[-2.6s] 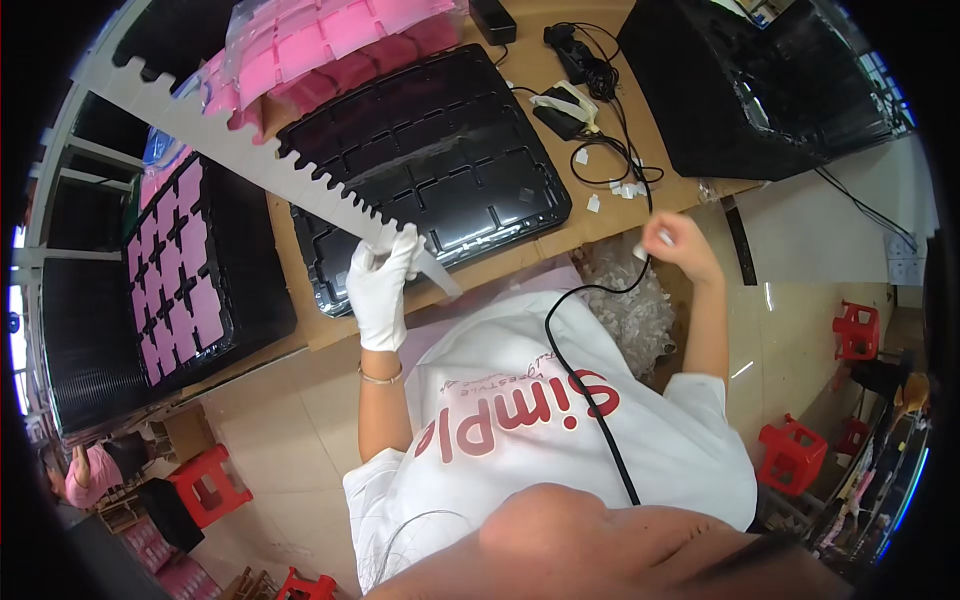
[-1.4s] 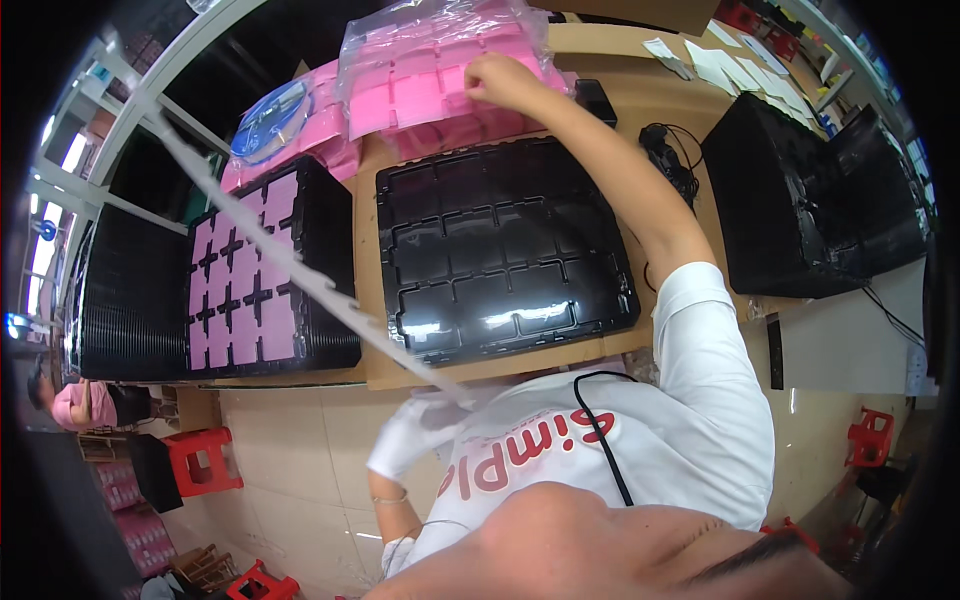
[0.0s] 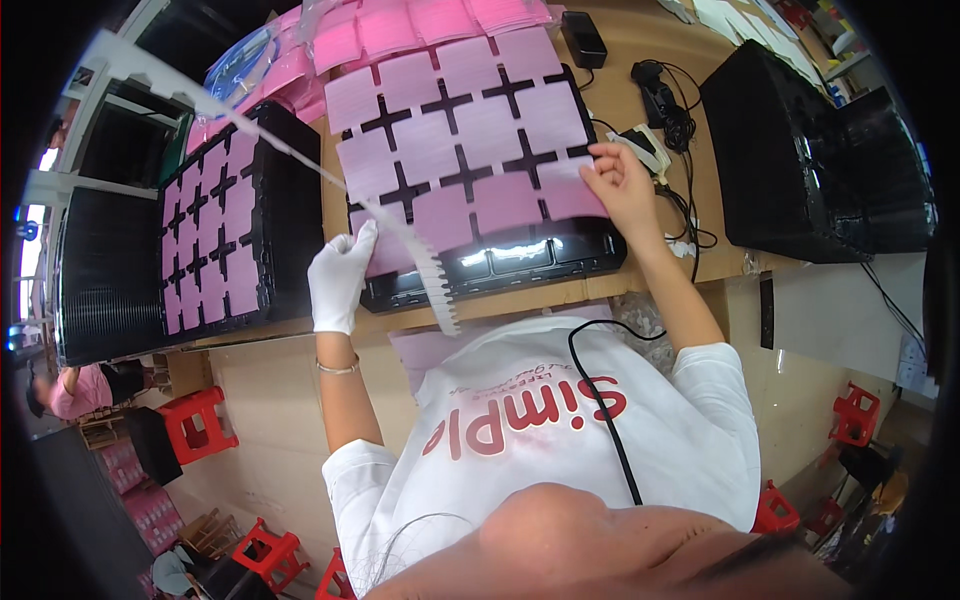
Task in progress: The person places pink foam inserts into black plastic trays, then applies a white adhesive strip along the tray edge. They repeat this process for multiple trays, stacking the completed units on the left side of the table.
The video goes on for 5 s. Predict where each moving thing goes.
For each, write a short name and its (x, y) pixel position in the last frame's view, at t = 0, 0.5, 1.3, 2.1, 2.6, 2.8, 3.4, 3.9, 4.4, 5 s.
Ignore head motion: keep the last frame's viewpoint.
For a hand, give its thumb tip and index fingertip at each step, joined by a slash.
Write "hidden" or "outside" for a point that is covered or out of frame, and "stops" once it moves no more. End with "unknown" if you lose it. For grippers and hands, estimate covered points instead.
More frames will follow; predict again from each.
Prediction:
white notched adhesive strip: (322, 172) (322, 172) (322, 172) (322, 172) (322, 172) (322, 172) (322, 172) (322, 172) (386, 194) (281, 204)
black plastic tray: (487, 210) (487, 210) (487, 210) (487, 210) (467, 187) (415, 178) (217, 224) stops
pink foam insert: (462, 150) (475, 177) (477, 180) (477, 180) (473, 172) (419, 161) (211, 220) (209, 231) stops
left hand: (374, 229)/(365, 261) (376, 250)/(367, 268) (397, 156)/(376, 128) (391, 287)/(390, 278) (365, 253)/(348, 245) (271, 228)/(254, 220) (154, 312)/(150, 308) (275, 286)/(264, 253) (429, 271)/(428, 269) (377, 237)/(376, 237)
right hand: (582, 171)/(590, 152) (588, 197)/(597, 180) (536, 115)/(535, 89) (606, 257)/(592, 234) (610, 229)/(621, 184) (633, 227)/(641, 162) (613, 218)/(613, 162) (586, 232)/(584, 169) (466, 282)/(454, 263) (428, 287)/(430, 282)

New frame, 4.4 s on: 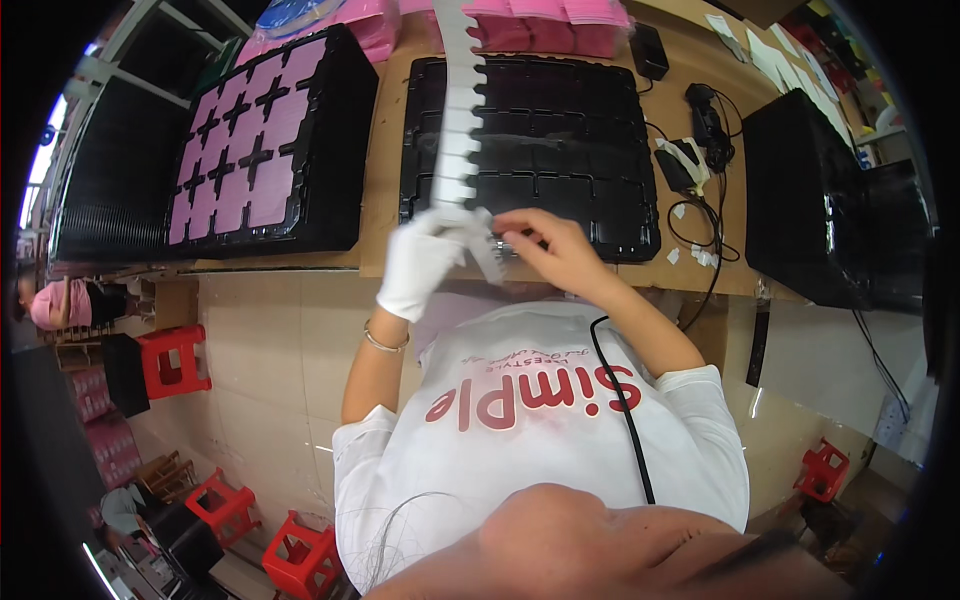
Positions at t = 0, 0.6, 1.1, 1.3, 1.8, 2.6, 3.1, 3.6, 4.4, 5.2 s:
white notched adhesive strip: (458, 135) (346, 118) (420, 92) (461, 108) (448, 129) (429, 138) (444, 138) (485, 137) (411, 92) (398, 75)
left hand: (478, 222)/(474, 222) (430, 178)/(426, 180) (426, 182)/(420, 179) (414, 186)/(414, 184) (415, 201)/(416, 194) (391, 230)/(395, 229) (403, 223)/(410, 221) (471, 191)/(467, 180) (450, 193)/(453, 182) (460, 204)/(447, 179)
right hand: (509, 242)/(500, 222) (475, 236)/(481, 231) (445, 82)/(448, 78) (447, 86)/(452, 81) (481, 171)/(474, 175) (444, 209)/(446, 203) (477, 196)/(474, 195) (506, 235)/(510, 226) (606, 88)/(610, 87) (603, 96)/(606, 95)

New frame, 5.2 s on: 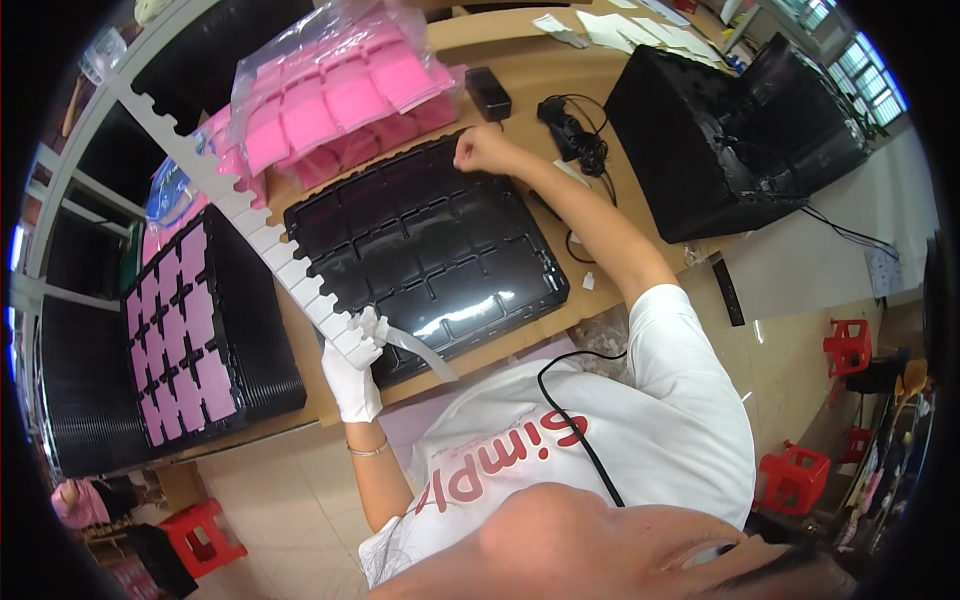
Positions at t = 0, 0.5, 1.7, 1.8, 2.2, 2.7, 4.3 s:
white notched adhesive strip: (270, 243) (307, 259) (320, 256) (321, 257) (291, 288) (282, 268) (282, 268)
pink foam insert: hidden hidden hidden hidden hidden (319, 115) (365, 158)
left hand: (373, 336)/(353, 316) (449, 320)/(441, 322) (453, 310)/(449, 312) (455, 310)/(448, 310) (448, 408)/(425, 388) (334, 234)/(325, 236) (280, 242)/(286, 259)
right hand: (459, 163)/(462, 160) (523, 258)/(511, 269) (526, 281)/(532, 276) (541, 297)/(547, 294) (671, 342)/(674, 337) (400, 132)/(399, 122) (465, 152)/(466, 151)

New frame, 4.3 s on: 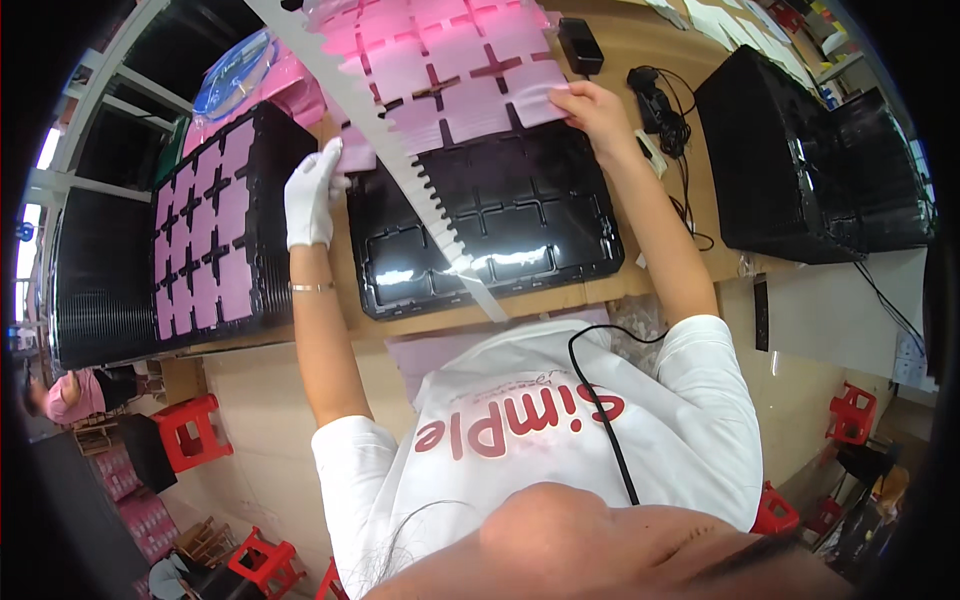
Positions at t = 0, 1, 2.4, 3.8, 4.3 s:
black plastic tray: (483, 207) (483, 207) (483, 207) (242, 223) (208, 241)
pink foam insert: (442, 78) (476, 190) (479, 187) (238, 214) (202, 240)
left hand: (336, 145)/(339, 163) (380, 272)/(358, 290) (396, 150)/(383, 126) (128, 304)/(122, 299) (151, 302)/(128, 306)
right hand: (552, 95)/(552, 94) (588, 232)/(598, 204) (537, 112)/(542, 89) (622, 237)/(619, 174) (579, 236)/(578, 179)

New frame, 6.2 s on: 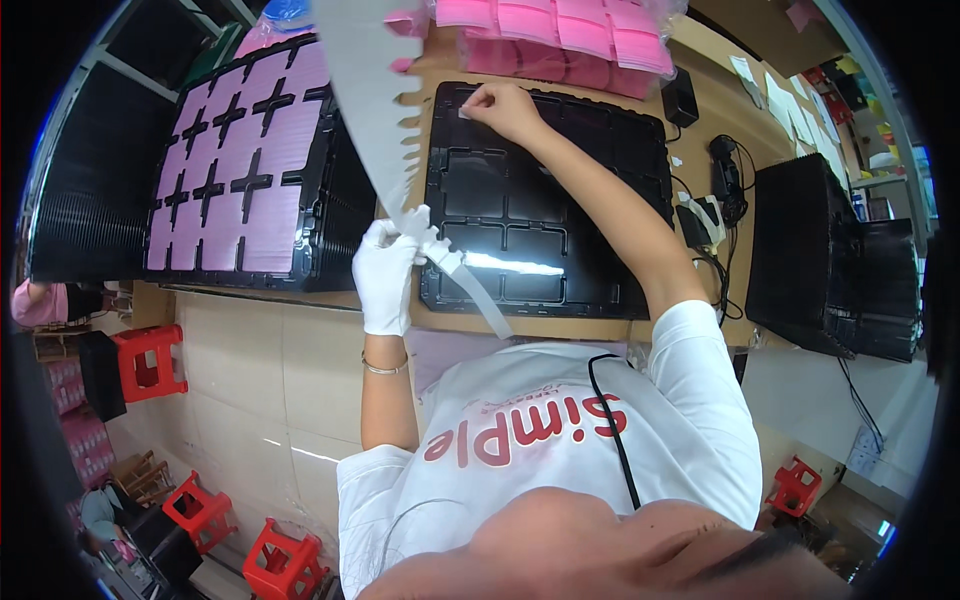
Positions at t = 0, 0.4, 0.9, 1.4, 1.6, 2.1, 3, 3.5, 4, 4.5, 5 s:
white notched adhesive strip: (382, 150) (410, 142) (398, 159) (389, 199) (377, 205) (394, 202) (456, 147) (410, 131) (398, 170) (545, 189) (583, 198)
left hand: (420, 219)/(418, 223) (438, 214)/(432, 221) (417, 210)/(413, 229) (408, 238)/(404, 258) (410, 256)/(405, 273) (420, 254)/(415, 261) (476, 225)/(469, 236) (482, 238)/(474, 239) (488, 240)/(480, 237) (559, 272)/(548, 273) (579, 258)/(565, 256)
right hand: (466, 115)/(473, 112) (476, 109)/(480, 103) (506, 172)/(491, 169) (461, 300)/(463, 296) (464, 263)/(468, 254) (473, 287)/(474, 278) (520, 297)/(522, 289) (627, 128)/(633, 128) (668, 230)/(671, 233) (683, 320)/(679, 309) (586, 314)/(591, 309)

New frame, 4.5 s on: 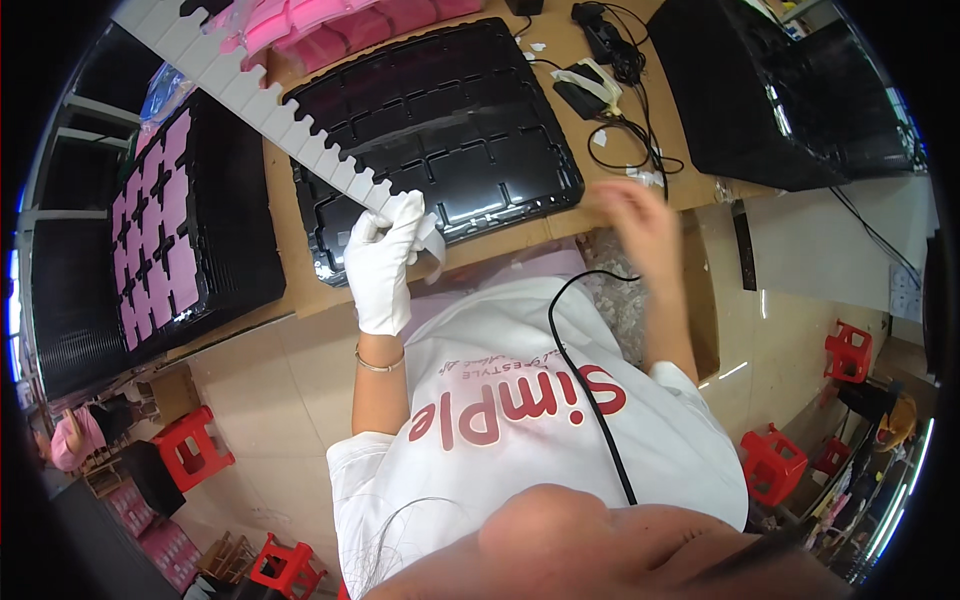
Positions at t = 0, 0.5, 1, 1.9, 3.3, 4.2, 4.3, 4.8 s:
white notched adhesive strip: (293, 138) (333, 125) (289, 176) (257, 201) (248, 146) stops
pink foam insert: hidden hidden hidden hidden outside (408, 120) (417, 131) (420, 140)
left hand: (416, 201)/(412, 208) (420, 178)/(416, 184) (419, 242)/(403, 256) (414, 263)/(402, 273) (277, 232)/(263, 210) (328, 208)/(325, 209) (333, 217)/(329, 219) (329, 217)/(278, 199)
right hand: (604, 196)/(598, 186) (473, 231)/(476, 223) (545, 171)/(549, 166) (673, 249)/(674, 240) outside (533, 143)/(541, 122) (537, 157)/(547, 134) (552, 147)/(567, 112)

